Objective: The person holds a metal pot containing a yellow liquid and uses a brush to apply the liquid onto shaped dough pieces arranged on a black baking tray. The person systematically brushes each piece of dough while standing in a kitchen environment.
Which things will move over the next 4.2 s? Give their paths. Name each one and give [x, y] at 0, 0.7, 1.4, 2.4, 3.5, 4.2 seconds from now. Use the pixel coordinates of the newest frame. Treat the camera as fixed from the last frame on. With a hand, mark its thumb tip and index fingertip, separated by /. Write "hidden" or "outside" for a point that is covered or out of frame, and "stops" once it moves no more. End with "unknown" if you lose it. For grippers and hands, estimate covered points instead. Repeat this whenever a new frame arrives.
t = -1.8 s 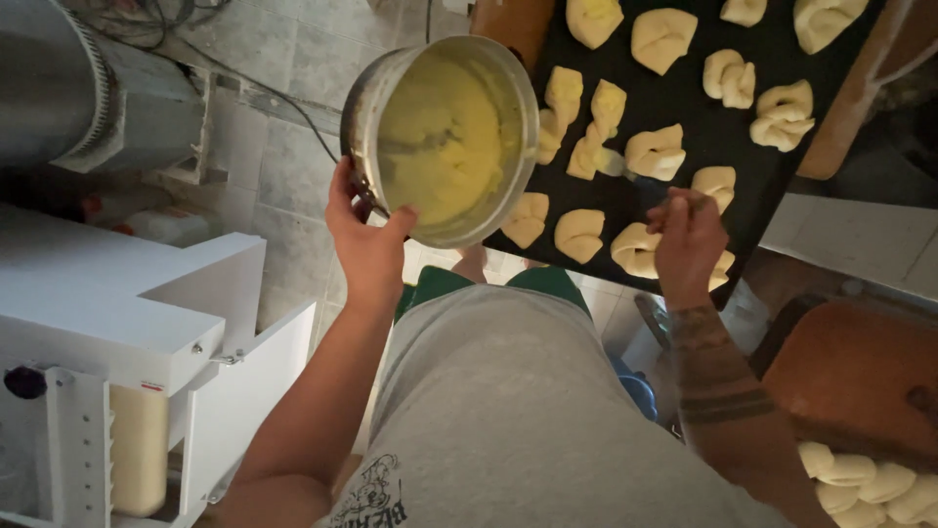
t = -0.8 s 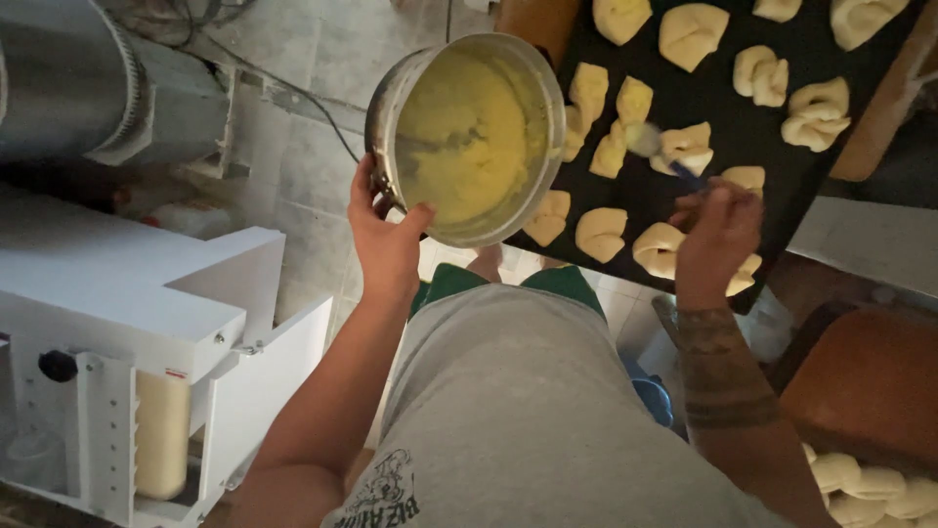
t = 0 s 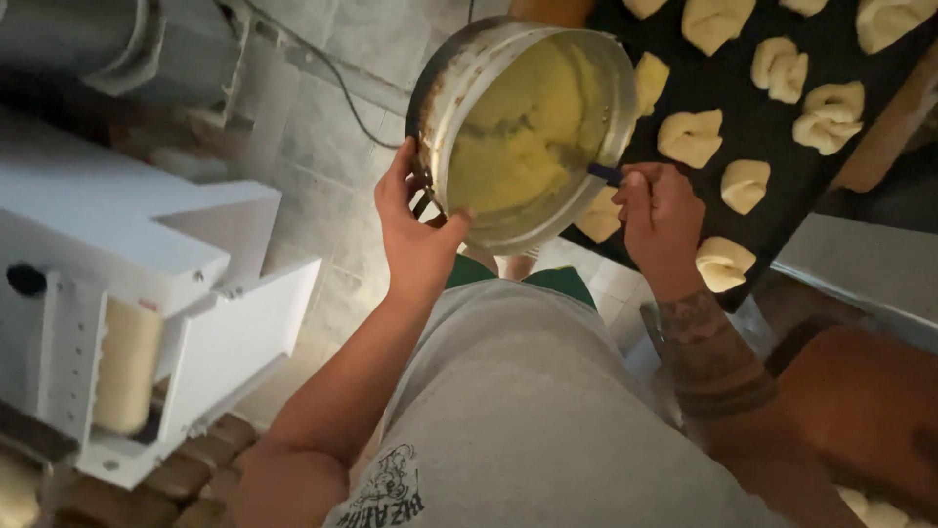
metal pot: [523, 135] [521, 217] [409, 213] [403, 223] [418, 211] [470, 218]
blue-handled spoon: [592, 167] [568, 233] [603, 195] [595, 188] [591, 192] [542, 222]
left hand: [470, 216]/[406, 142] [485, 286]/[418, 236] [392, 286]/[324, 261] [382, 293]/[319, 266] [396, 281]/[332, 251] [438, 295]/[369, 245]
right hand: [640, 170]/[627, 174] [625, 216]/[612, 222] [660, 202]/[645, 203] [639, 202]/[630, 197] [636, 209]/[626, 205] [583, 214]/[574, 219]

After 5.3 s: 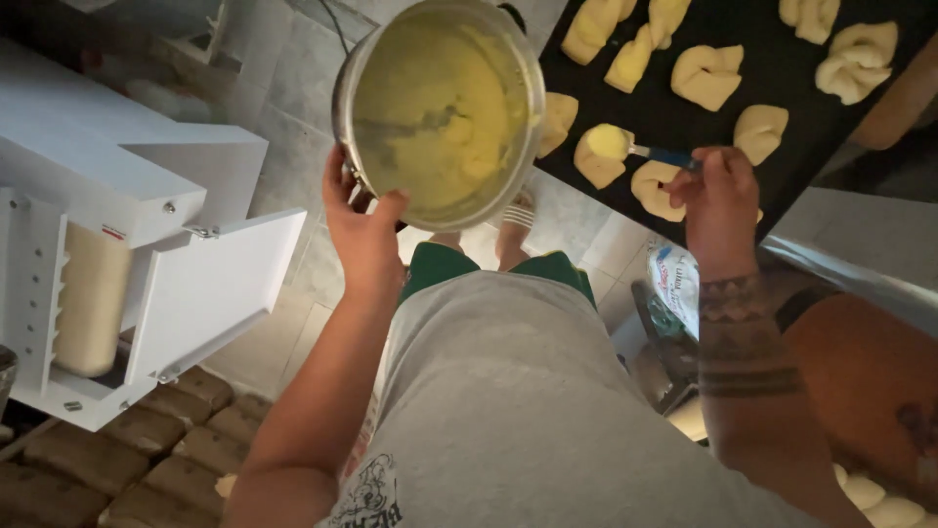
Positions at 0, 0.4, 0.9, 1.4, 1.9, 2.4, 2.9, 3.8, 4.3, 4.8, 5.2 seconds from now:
metal pot: [440, 114] [437, 115] [428, 115] [432, 120] [459, 127] [500, 141] [532, 143] [552, 146] [539, 142] [519, 112] [528, 116]
blue-handled spoon: [648, 153] [647, 166] [651, 164] [655, 161] [660, 137] [585, 153] [582, 162] [580, 196] [594, 197] [731, 208] [706, 207]
left hand: [410, 195]/[335, 146] [403, 190]/[333, 151] [396, 189]/[323, 152] [397, 195]/[326, 157] [405, 208]/[350, 154] [448, 222]/[380, 153] [479, 222]/[414, 145] [500, 224]/[436, 144] [487, 212]/[420, 143] [459, 188]/[402, 127] [478, 190]/[410, 126]
right hand: [718, 150]/[701, 154] [702, 172]/[689, 174] [704, 177]/[695, 175] [702, 177]/[695, 174] [732, 154]/[717, 149] [637, 157]/[624, 161] [641, 163]/[630, 166] [642, 183]/[624, 193] [658, 187]/[640, 193] [793, 229]/[778, 225] [757, 226]/[744, 224]

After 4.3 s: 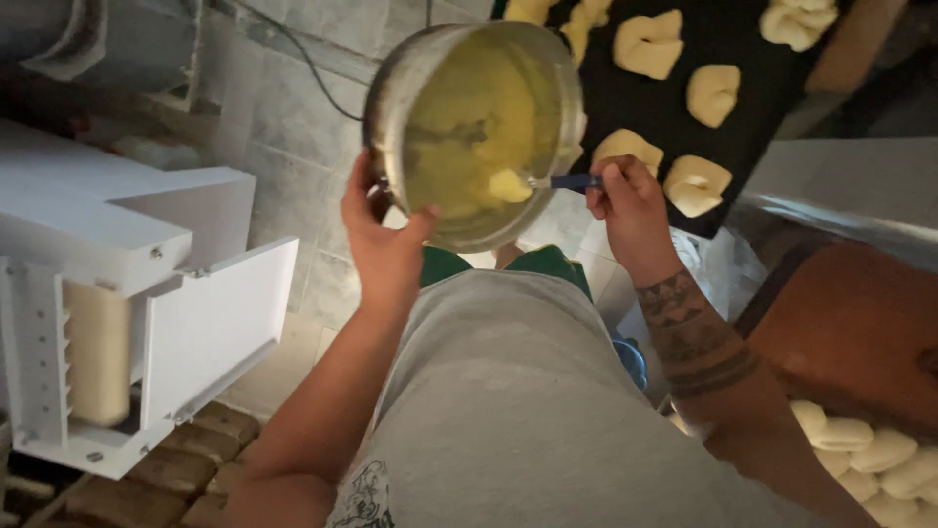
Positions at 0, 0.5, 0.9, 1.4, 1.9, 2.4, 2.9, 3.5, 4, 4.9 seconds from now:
metal pot: [475, 135] [449, 110] [459, 112] [457, 118] [483, 130] [513, 141] [534, 140] [504, 124] [471, 112] [505, 115]
blue-handled spoon: [550, 182] [694, 172] [666, 175] [675, 172] [658, 176] [562, 178] [541, 200] [639, 173] [675, 175] [714, 175]
left hand: [435, 212]/[359, 154] [399, 192]/[339, 141] [420, 191]/[346, 139] [419, 194]/[345, 141] [431, 205]/[374, 146] [463, 222]/[399, 146] [492, 218]/[427, 140] [458, 195]/[389, 133] [422, 186]/[365, 135] [438, 187]/[390, 121]
right hand: [610, 162]/[594, 171] [759, 184]/[743, 183] [720, 187]/[707, 187] [726, 188]/[716, 189] [727, 183]/[695, 191] [617, 168]/[606, 174] [597, 184]/[583, 190] [710, 173]/[689, 175] [732, 187]/[719, 187] [761, 201]/[744, 200]

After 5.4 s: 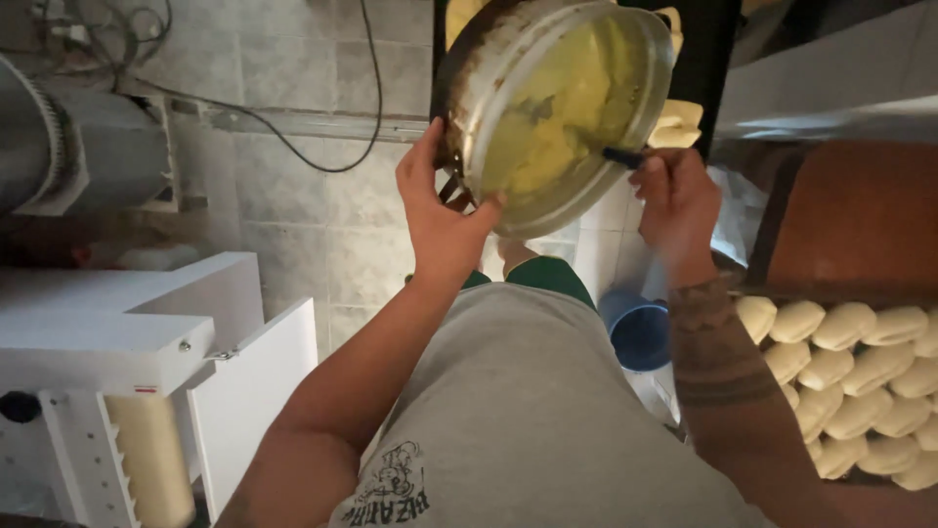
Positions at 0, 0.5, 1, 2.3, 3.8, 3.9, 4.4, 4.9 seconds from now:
metal pot: [554, 111] [647, 100] [594, 74] [591, 72] [636, 81] [615, 79] [572, 79] [569, 75]
blue-handled spoon: [607, 153] [629, 171] [733, 117] [739, 131] [675, 148] [697, 134] [732, 124] [747, 126]
left hand: [501, 204]/[436, 121] [590, 183]/[532, 104] [555, 154]/[481, 107] [556, 148]/[481, 105] [599, 164]/[522, 106] [578, 161]/[502, 107] [546, 157]/[466, 119] [540, 152]/[463, 113]
right hand: [661, 158]/[651, 164] [694, 156]/[679, 164] [800, 116]/[785, 118] [779, 151]/[778, 148] [738, 137]/[722, 138] [765, 130]/[746, 128] [785, 136]/[776, 134] [799, 138]/[793, 134]

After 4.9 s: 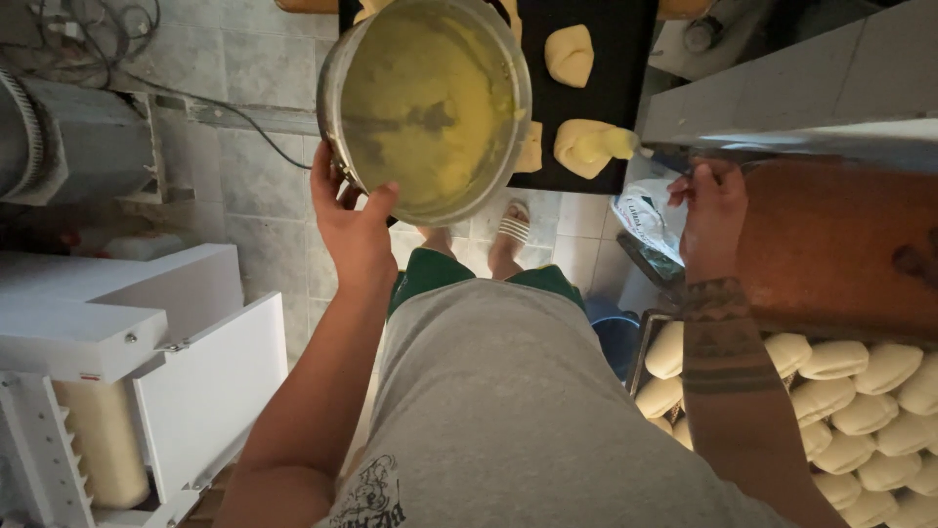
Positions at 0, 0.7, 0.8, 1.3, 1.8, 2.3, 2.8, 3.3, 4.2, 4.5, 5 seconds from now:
metal pot: [425, 109] [456, 117] [468, 120] [497, 127] [472, 119] [380, 89] [362, 75] [354, 76] [364, 81] [357, 75] [375, 78]
blue-handled spoon: [652, 154] [635, 147] [591, 148] [538, 180] [542, 178] [609, 85] [614, 63] [614, 62] [619, 59] [624, 49] [478, 92]
left hand: [396, 184]/[318, 144] [418, 194]/[346, 145] [425, 200]/[352, 147] [460, 220]/[385, 150] [441, 201]/[355, 153] [354, 171]/[280, 143] [335, 157]/[264, 129] [328, 161]/[259, 138] [338, 162]/[270, 136] [332, 159]/[261, 133] [347, 168]/[268, 124]
right hand: [702, 170]/[696, 166] [694, 155]/[692, 154] [655, 153]/[645, 154] [590, 173]/[580, 177] [598, 170]/[590, 172] [664, 97]/[658, 98] [663, 79]/[657, 75] [661, 84]/[656, 84] [665, 79]/[658, 77] [669, 69]/[661, 72] [516, 84]/[514, 84]

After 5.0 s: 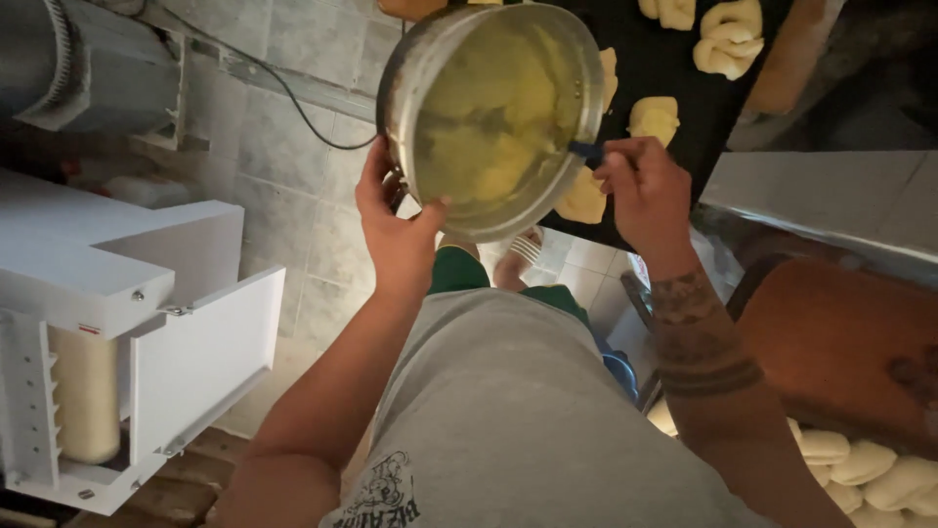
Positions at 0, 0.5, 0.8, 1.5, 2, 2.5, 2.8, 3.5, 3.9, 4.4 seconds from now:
metal pot: [491, 122] [508, 117] [507, 113] [409, 87] [403, 84] [419, 86] [417, 83] [458, 58] outside outside
blue-handled spoon: [575, 148] [531, 182] [532, 184] [648, 83] [629, 85] [644, 83] [634, 88] [578, 78] [551, 58] [528, 72]
left hand: [442, 201]/[373, 142] [472, 211]/[395, 137] [473, 204]/[397, 134] [385, 166]/[303, 133] [376, 162]/[298, 134] [388, 165]/[314, 133] [388, 161]/[312, 130] [421, 149]/[339, 91] [425, 94]/[347, 7] [443, 58]/outside
right hand: [616, 152]/[612, 149] [585, 173]/[574, 173] [587, 176]/[576, 175] [701, 104]/[696, 98] [676, 98]/[670, 93] [686, 109]/[681, 105] [664, 115]/[662, 111] [634, 89]/[630, 82] [604, 64]/[594, 68] [586, 62]/[576, 65]

